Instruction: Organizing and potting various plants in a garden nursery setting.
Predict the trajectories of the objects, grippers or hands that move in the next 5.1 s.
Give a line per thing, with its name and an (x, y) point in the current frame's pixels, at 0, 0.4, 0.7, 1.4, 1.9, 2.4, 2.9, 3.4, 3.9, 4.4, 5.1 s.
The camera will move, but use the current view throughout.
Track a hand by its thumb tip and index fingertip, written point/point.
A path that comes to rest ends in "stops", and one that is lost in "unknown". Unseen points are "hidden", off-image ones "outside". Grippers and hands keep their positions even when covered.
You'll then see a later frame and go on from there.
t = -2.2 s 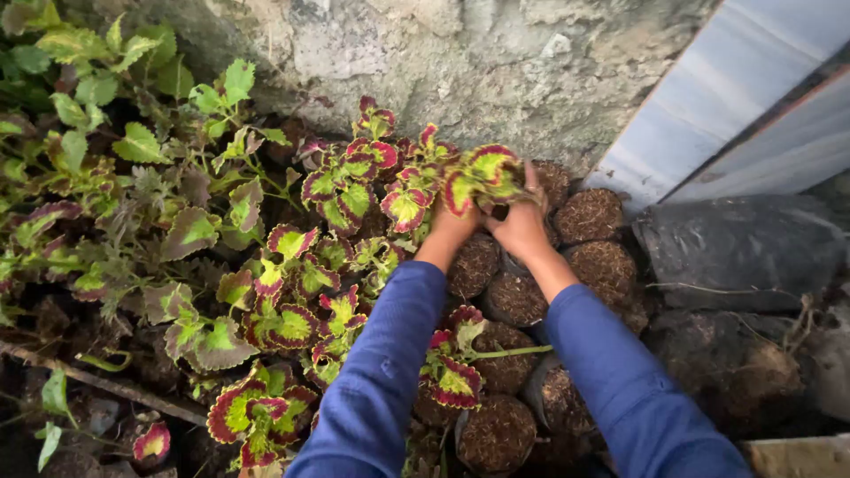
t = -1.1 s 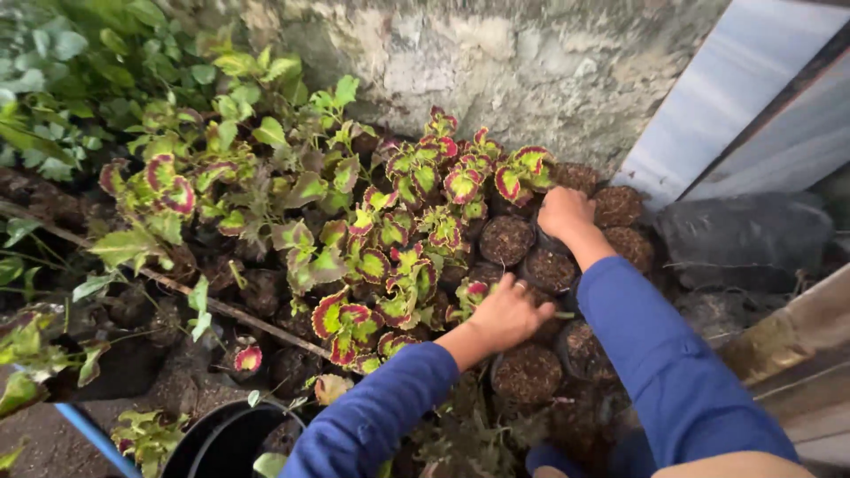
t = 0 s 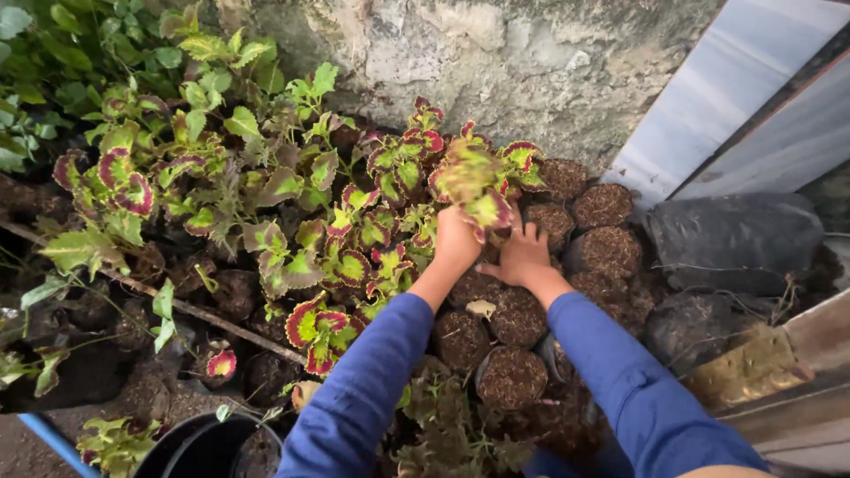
red-edged green coleus cutting: (474, 186) (495, 198) (502, 212) (504, 210) (470, 243) stops
leafy bunch of coleus cuttings: (117, 445) (117, 445) (117, 445) (117, 445) (117, 445) (117, 445) (149, 426) (143, 415) (201, 232) (545, 267) (523, 287)
left hand: (475, 223)/(477, 223) (476, 221)/(476, 219) (483, 230)/(481, 235) (484, 239)/(482, 236) (322, 225)/(343, 234) (140, 398)/(141, 398) (203, 439)/(213, 400) (133, 392)/(125, 388) (232, 248)/(225, 207) (538, 304)/(529, 239) (501, 316)/(499, 290)
right hand: (478, 270)/(490, 235) (477, 266)/(490, 226) (484, 264)/(495, 222) (500, 245)/(500, 224) (478, 266)/(496, 252) (142, 410)/(158, 380) (143, 426)/(137, 398) (162, 377)/(158, 350) (346, 177)/(350, 197) (570, 246)/(561, 245) (539, 254)/(529, 249)

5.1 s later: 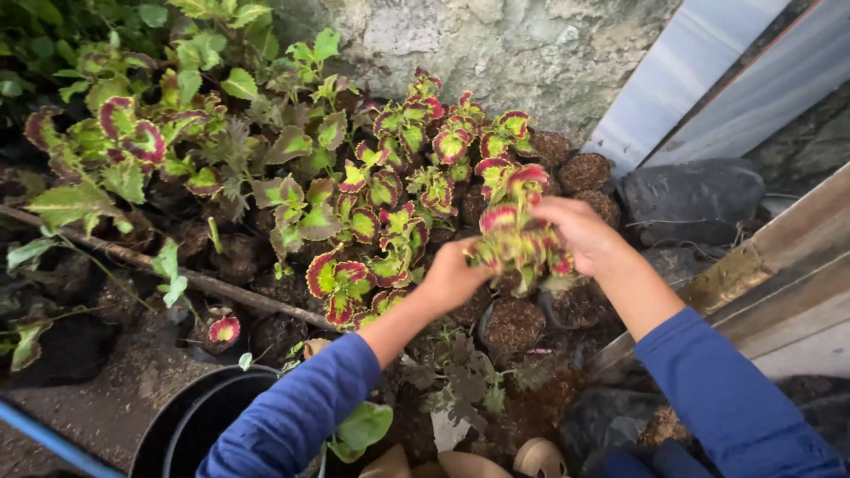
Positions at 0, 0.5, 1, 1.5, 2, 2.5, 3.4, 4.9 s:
leafy bunch of coleus cuttings: (521, 239) (456, 182) (448, 200) (413, 217) (393, 207) (402, 216) (454, 215) (485, 238)
long-stemmed coleus cutting: hidden hidden hidden hidden hidden (508, 216) (563, 191) (563, 191)
left hand: (500, 269)/(496, 246) (442, 218)/(441, 213) (440, 215)/(449, 203) (427, 226)/(429, 204) (403, 204)/(412, 199) (416, 213)/(413, 196) (453, 220)/(455, 210) (470, 250)/(473, 244)
right hand: (531, 211)/(521, 209) (459, 245)/(453, 229) (460, 227)/(449, 200) (449, 221)/(438, 203) (438, 238)/(424, 223) (516, 253)/(510, 251) (492, 266)/(489, 256) (491, 269)/(499, 242)

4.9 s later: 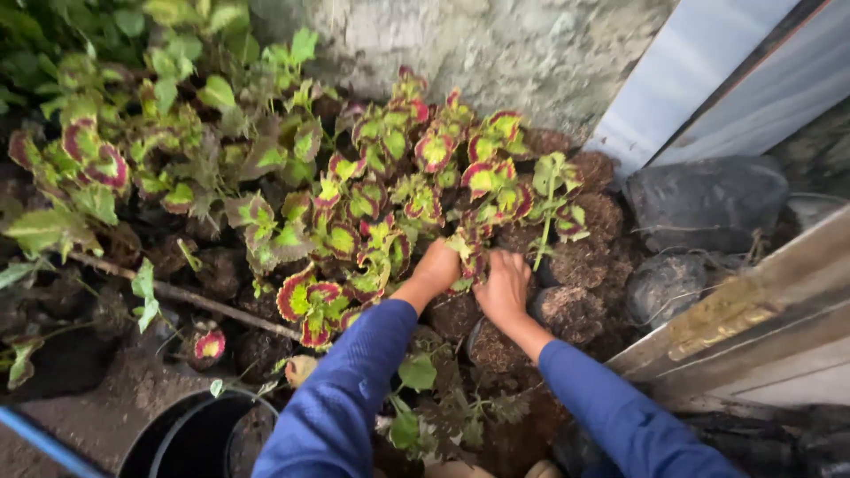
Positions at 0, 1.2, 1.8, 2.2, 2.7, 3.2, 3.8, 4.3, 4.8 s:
leafy bunch of coleus cuttings: (467, 252) (442, 262) (442, 262) (442, 262) (442, 262) (442, 262) (442, 262) hidden hidden
long-stemmed coleus cutting: (555, 199) (569, 196) (436, 238) (450, 277) (460, 299) (453, 302) (451, 292) hidden hidden
black plastic pot: (199, 438) (199, 438) (199, 438) (199, 438) (199, 438) (199, 438) (199, 438) (199, 438) (223, 469)
left hand: (458, 259)/(462, 252) (451, 240)/(458, 237) (441, 284)/(442, 272) (445, 308)/(445, 293) (454, 319)/(451, 310) (450, 328)/(447, 311) (445, 323)/(441, 318) (336, 325)/(348, 313) (117, 477)/(100, 469)
right hand: (478, 281)/(486, 253) (552, 240)/(567, 237) (478, 321)/(473, 311) (447, 358)/(450, 327) (451, 355)/(450, 322) (448, 357)/(452, 323) (444, 325)/(451, 306) (363, 355)/(390, 332) (197, 445)/(225, 417)

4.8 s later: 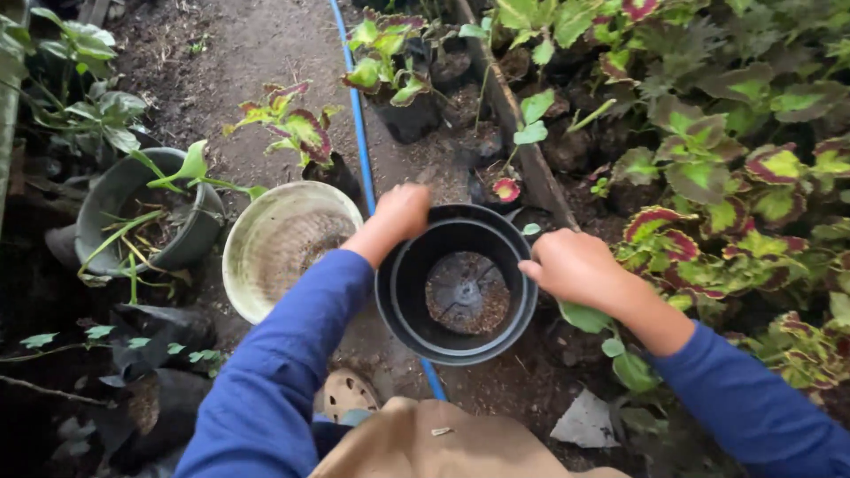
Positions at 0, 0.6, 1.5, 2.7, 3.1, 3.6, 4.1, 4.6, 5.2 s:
black plastic pot: (457, 284) (391, 105) (421, 156) stops
cream plastic pot: (292, 250) (292, 250) (302, 245) (338, 225) stops
left hand: (421, 221)/(418, 207) (316, 118)/(309, 125) (369, 185)/(375, 203) (572, 84)/(570, 85) (645, 71)/(650, 61) (639, 69)/(647, 66) (724, 120)/(724, 122) outside outside
right hand: (524, 270)/(547, 273) (547, 149)/(550, 143) (518, 214)/(527, 207) (619, 182)/(621, 160) (649, 180)/(650, 163) (720, 175)/(793, 155) (721, 166)/(795, 151) outside outside

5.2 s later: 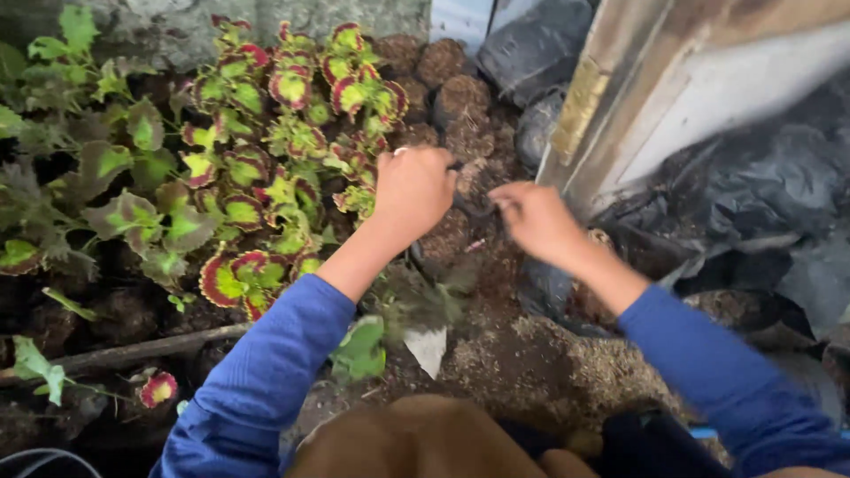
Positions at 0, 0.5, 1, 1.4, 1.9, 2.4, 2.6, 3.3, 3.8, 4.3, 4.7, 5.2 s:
black plastic bag of potting soil: (571, 285) (608, 272) (587, 272) (587, 268) (590, 269) (565, 267) (561, 274) (580, 281) (583, 273) stops
dark purple-green coleus cuttings: (418, 295) (418, 295) (418, 295) (418, 295) (418, 295) (418, 295) (418, 295) (418, 295) (423, 274) (422, 281) (427, 276) (421, 286)
left hand: (453, 174)/(443, 172) (592, 292)/(572, 284) (514, 281)/(504, 272) (543, 261)/(524, 267) (569, 290)/(531, 264) (531, 288)/(530, 280) (525, 290)/(520, 278) (536, 284)/(519, 280) (431, 309)/(430, 305) (406, 304)/(403, 296) (413, 311)/(414, 295) (415, 302)/(411, 300)
right hand: (506, 204)/(492, 193) (614, 274)/(637, 260) (628, 250)/(643, 249) (567, 293)/(571, 261) (586, 295)/(581, 258) (564, 284)/(563, 281) (565, 272)/(566, 253) (564, 274)/(564, 250) (439, 271)/(440, 265) (448, 252)/(446, 262) (446, 257)/(445, 266) (443, 282)/(436, 272)

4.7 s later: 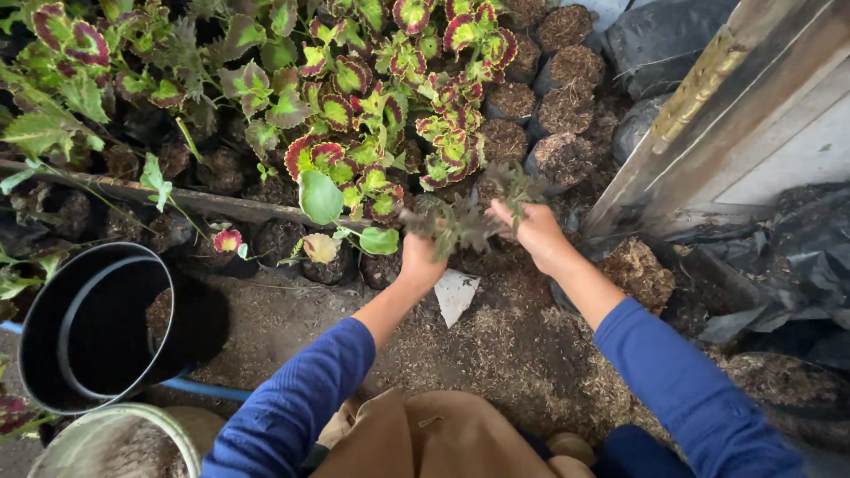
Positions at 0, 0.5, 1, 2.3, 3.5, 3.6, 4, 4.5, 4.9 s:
dark purple-green coleus cuttings: (471, 215) (463, 223) (462, 228) (469, 200) (461, 201) (460, 201) (455, 227) (470, 221) (470, 221)
left hand: (446, 244)/(453, 230) (451, 237)/(448, 234) (452, 249)/(449, 234) (471, 226)/(468, 219) (454, 229)/(455, 222) (456, 230)/(455, 223) (495, 276)/(473, 270) (616, 269)/(590, 234) (588, 266)/(590, 256)
right hand: (496, 204)/(491, 215) (484, 228)/(481, 218) (477, 238)/(472, 218) (485, 220)/(484, 219) (495, 218)/(490, 218) (495, 217)/(485, 221) (514, 239)/(504, 217) (779, 309)/(790, 309) (810, 372)/(797, 370)

